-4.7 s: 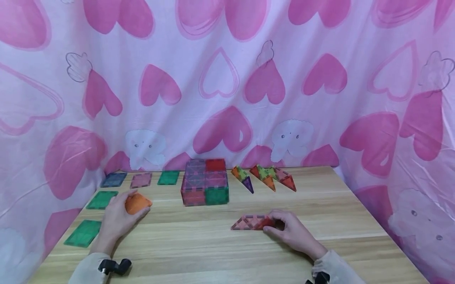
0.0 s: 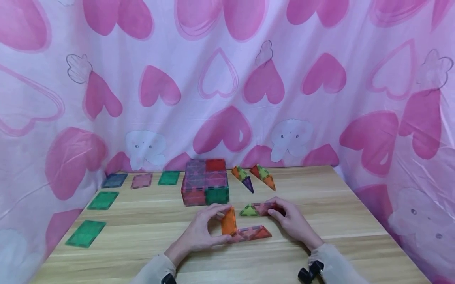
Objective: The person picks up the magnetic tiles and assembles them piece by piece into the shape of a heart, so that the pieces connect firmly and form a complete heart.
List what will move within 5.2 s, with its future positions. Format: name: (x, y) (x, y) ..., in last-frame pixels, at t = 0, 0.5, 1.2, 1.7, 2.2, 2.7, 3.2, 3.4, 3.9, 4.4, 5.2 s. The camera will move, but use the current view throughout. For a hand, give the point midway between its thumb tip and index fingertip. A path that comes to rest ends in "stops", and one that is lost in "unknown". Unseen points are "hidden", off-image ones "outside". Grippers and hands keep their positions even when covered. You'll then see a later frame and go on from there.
lime, pink and red trapezoid tile strip: (258, 209) (248, 209) (255, 210) stops
green square tile: (86, 234) (86, 234) (86, 234) (86, 234) (90, 231) (108, 230) (138, 230) (157, 229) (211, 223) (244, 217) (249, 216)
left hand: (233, 223) (233, 223) (202, 222) (130, 213) (98, 221) (109, 229) (140, 230) (159, 229) (214, 225) (245, 217) (250, 213)
right hand: (266, 210) (253, 212) (270, 213) (269, 223) (269, 229) (269, 236) stops

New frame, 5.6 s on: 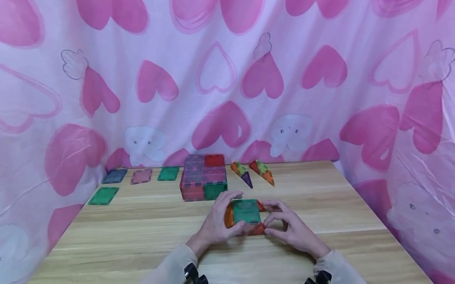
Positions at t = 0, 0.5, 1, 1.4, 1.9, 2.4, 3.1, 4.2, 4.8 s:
green square tile: (104, 196) (104, 196) (104, 196) (105, 195) (123, 200) (146, 199) (212, 199) (262, 214) (262, 217)
left hand: (243, 208) (184, 197) (118, 191) (103, 200) (119, 207) (140, 201) (206, 201) (264, 210) (231, 218)
right hand: (265, 231) (265, 231) (266, 231) (265, 231) (266, 231) (266, 231) (266, 229) (264, 216) (263, 219)

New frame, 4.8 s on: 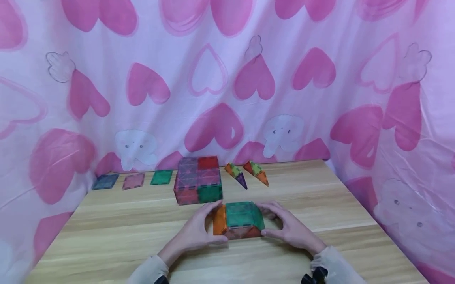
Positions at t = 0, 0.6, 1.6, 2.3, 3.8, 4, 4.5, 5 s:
orange square tile: (220, 221) (219, 221) (219, 222) (216, 224) (177, 204) stops
lime, pink and red trapezoid tile strip: hidden hidden (242, 206) (238, 216) (196, 195) stops
green square tile: (240, 214) (239, 215) (241, 223) (241, 236) (198, 212) stops
green square tile: (258, 217) (258, 218) (259, 220) (259, 221) (216, 203) stops
left hand: (227, 219) (225, 221) (226, 224) (228, 223) (180, 203) (171, 196) (162, 185) (163, 188)
right hand: (259, 219) (258, 220) (259, 220) (254, 222) (263, 206) (268, 197) (269, 178) (265, 177)

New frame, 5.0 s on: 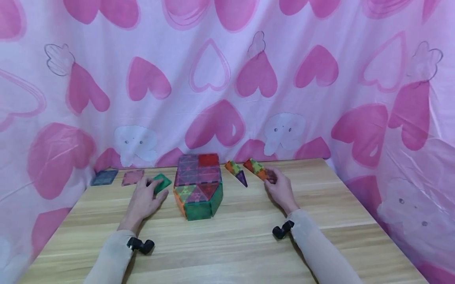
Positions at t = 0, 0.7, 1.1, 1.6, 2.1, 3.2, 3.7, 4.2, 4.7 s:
green square tile: (160, 183) (159, 190) (155, 184) (142, 170) (218, 197) (239, 228) (238, 230) (235, 233) (235, 232)
red, lime and orange trapezoid tile strip: (257, 169) (264, 172) (274, 182) (270, 202) (264, 228) (262, 239) (258, 247) stops
left hand: (163, 186) (161, 187) (154, 181) (141, 167) (220, 200) (244, 228) (244, 234) (241, 236) (241, 236)
right hand: (266, 176) (278, 178) (290, 189) (285, 208) (279, 229) (275, 243) (281, 216) (262, 183) (242, 175)

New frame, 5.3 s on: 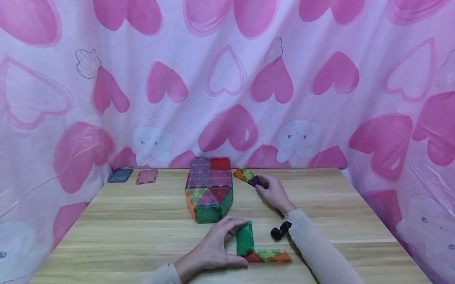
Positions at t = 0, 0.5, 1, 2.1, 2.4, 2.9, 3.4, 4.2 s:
orange, lime and purple trapezoid tile strip: (248, 177) (266, 197) (271, 220) (266, 230) (264, 233) (264, 227) stops
left hand: (250, 243) (250, 243) (250, 243) (250, 245) (249, 245) (250, 244) (250, 242) (193, 175)
right hand: (256, 182) (277, 200) (280, 222) (275, 233) (271, 235) (265, 230) stops

